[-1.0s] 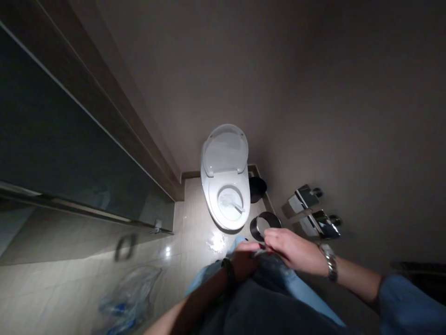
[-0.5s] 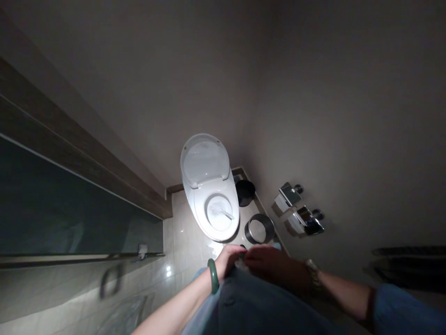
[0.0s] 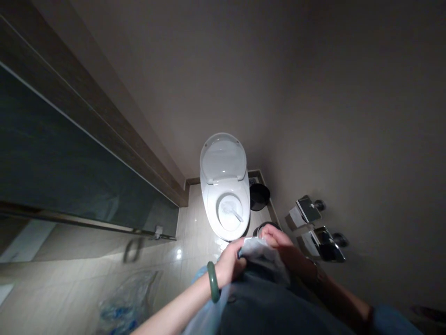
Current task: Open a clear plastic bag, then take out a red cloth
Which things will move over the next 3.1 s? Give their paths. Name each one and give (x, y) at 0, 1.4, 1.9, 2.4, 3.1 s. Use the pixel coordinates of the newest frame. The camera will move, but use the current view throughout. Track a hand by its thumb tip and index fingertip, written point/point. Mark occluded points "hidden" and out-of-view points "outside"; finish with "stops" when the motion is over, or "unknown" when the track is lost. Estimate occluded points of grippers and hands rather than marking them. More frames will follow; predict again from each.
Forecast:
clear plastic bag: (263, 255) (269, 269) (279, 256) (288, 234) (182, 285)
left hand: (247, 265)/(257, 249) (256, 276)/(249, 270) unknown
right hand: (264, 236)/(265, 244) (245, 230)/(249, 238) (274, 214)/(278, 226) (277, 123)/(270, 134) (179, 204)/(188, 200)

